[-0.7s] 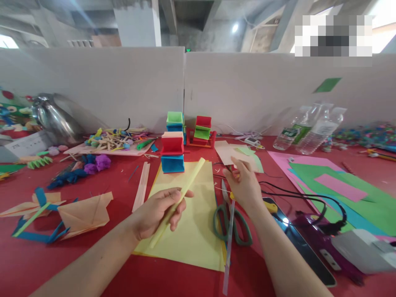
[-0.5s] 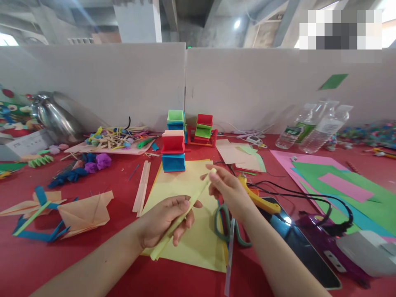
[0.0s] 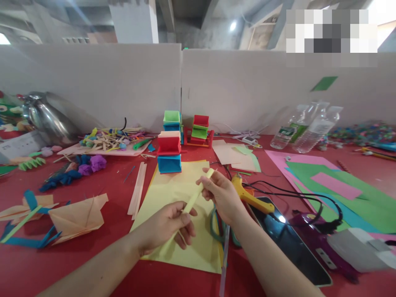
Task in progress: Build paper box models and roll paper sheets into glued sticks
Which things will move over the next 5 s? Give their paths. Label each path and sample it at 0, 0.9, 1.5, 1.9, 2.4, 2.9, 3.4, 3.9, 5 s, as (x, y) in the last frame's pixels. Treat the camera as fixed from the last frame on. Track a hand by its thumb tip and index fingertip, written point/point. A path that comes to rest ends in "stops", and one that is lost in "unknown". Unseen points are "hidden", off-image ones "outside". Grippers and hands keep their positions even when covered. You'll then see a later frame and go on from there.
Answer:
folded yellow paper strip: (187, 210) (142, 206) (141, 205) (140, 206) (141, 207) (141, 205) (152, 183) (132, 209) (132, 209)
peach paper sheet: (230, 154) (224, 148) (230, 147) (193, 162) (233, 144) (232, 145) (230, 147) stops
left hand: (192, 212)/(194, 216) (148, 200)/(145, 192) (150, 198)/(148, 197) (147, 197)/(150, 194) (147, 196)/(148, 196) (147, 196)/(149, 196) (162, 184)/(160, 182) (177, 192)/(180, 207) (180, 194)/(180, 205)
right hand: (202, 174)/(203, 171) (223, 163)/(225, 159) (237, 153)/(238, 154) (223, 175)/(217, 175) (241, 150)/(240, 147) unknown

